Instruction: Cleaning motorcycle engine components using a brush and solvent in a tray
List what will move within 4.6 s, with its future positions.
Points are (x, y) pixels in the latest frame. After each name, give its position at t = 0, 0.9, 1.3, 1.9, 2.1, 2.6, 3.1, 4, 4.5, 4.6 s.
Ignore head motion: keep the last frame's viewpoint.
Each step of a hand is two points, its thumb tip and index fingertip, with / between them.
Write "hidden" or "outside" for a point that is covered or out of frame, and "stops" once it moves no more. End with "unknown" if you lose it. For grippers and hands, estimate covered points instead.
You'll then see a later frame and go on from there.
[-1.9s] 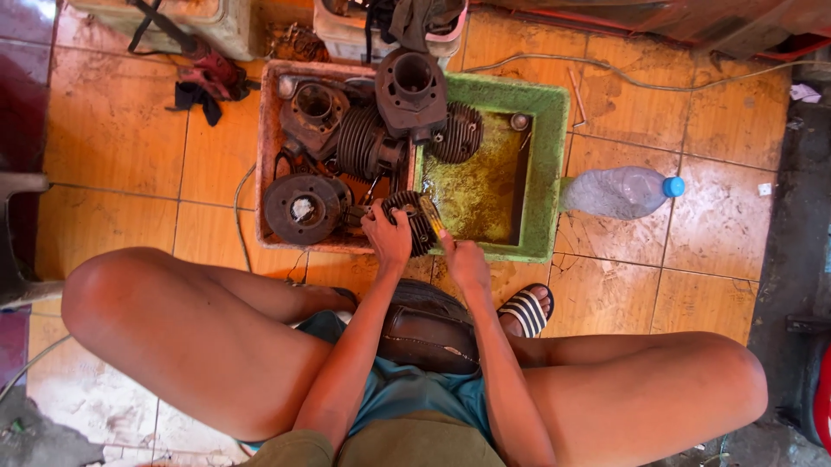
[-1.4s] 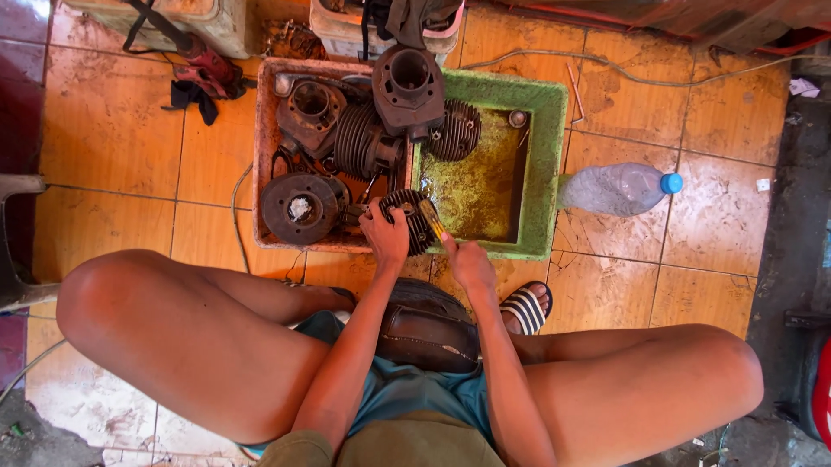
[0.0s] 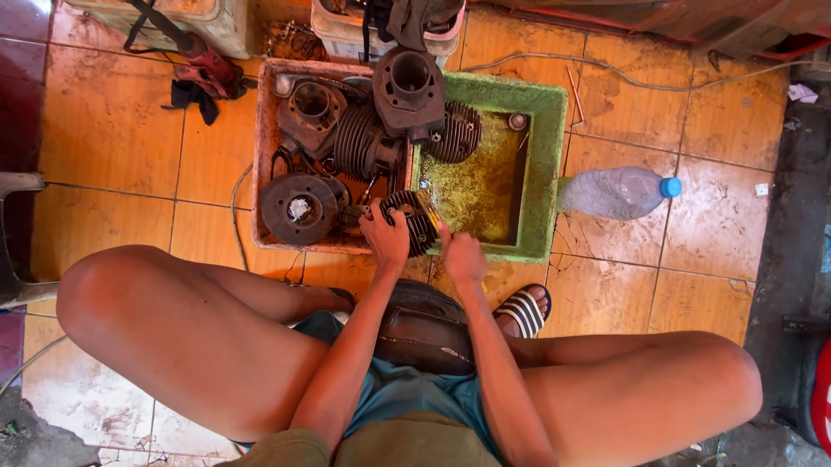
yellow-handled wire brush: (436, 222) (442, 236) (441, 232) (437, 224) (445, 235) (442, 237) (439, 234) (443, 241) (439, 235) (435, 229)
right hand: (440, 226)/(446, 259) (449, 241)/(454, 277) (449, 237)/(455, 272) (441, 235)/(447, 266) (447, 240)/(463, 268) (450, 240)/(456, 274) (445, 242)/(448, 275) (451, 244)/(461, 277) (445, 239)/(452, 273) (442, 235)/(447, 269)

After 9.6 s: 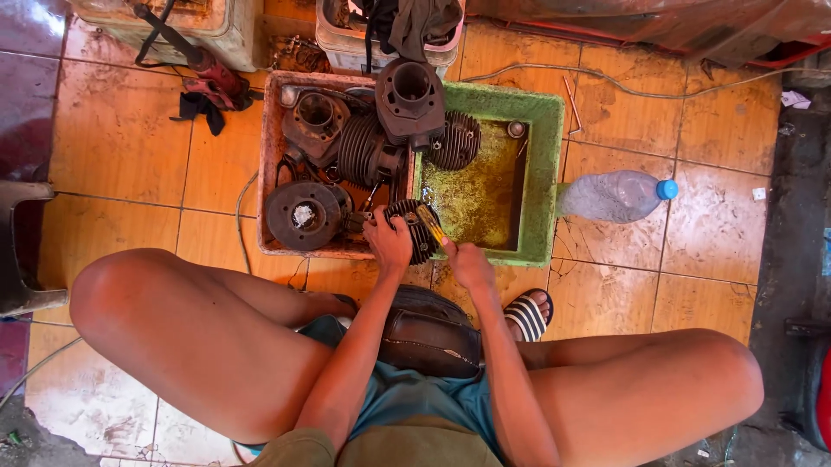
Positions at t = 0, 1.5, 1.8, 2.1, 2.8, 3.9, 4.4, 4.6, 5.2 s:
yellow-handled wire brush: (439, 233) (435, 231) (445, 239) (427, 241) (445, 230) (444, 229) (447, 223) (457, 211) (450, 221)
right hand: (446, 243)/(449, 270) (441, 237)/(444, 269) (454, 247)/(456, 278) (436, 253)/(436, 283) (453, 237)/(450, 265) (451, 241)/(465, 256) (462, 239)/(467, 251) (471, 235)/(467, 243) (468, 238)/(465, 245)

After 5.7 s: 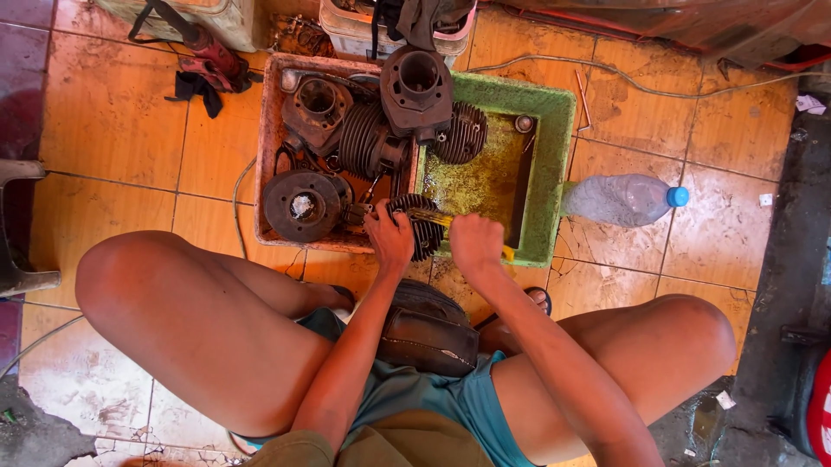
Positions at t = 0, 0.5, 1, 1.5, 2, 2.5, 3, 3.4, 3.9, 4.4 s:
yellow-handled wire brush: (448, 221) (469, 188) (480, 212) (485, 198) (457, 234) (461, 231) (455, 217) (439, 227) stops
right hand: (465, 237)/(466, 244) (475, 197)/(477, 185) (482, 212)/(490, 199) (487, 208)/(495, 208) (455, 241)/(462, 242) (456, 244)/(459, 244) (457, 237)/(460, 239) (444, 243)/(448, 242) (444, 246)/(456, 237) (436, 244)/(450, 245)

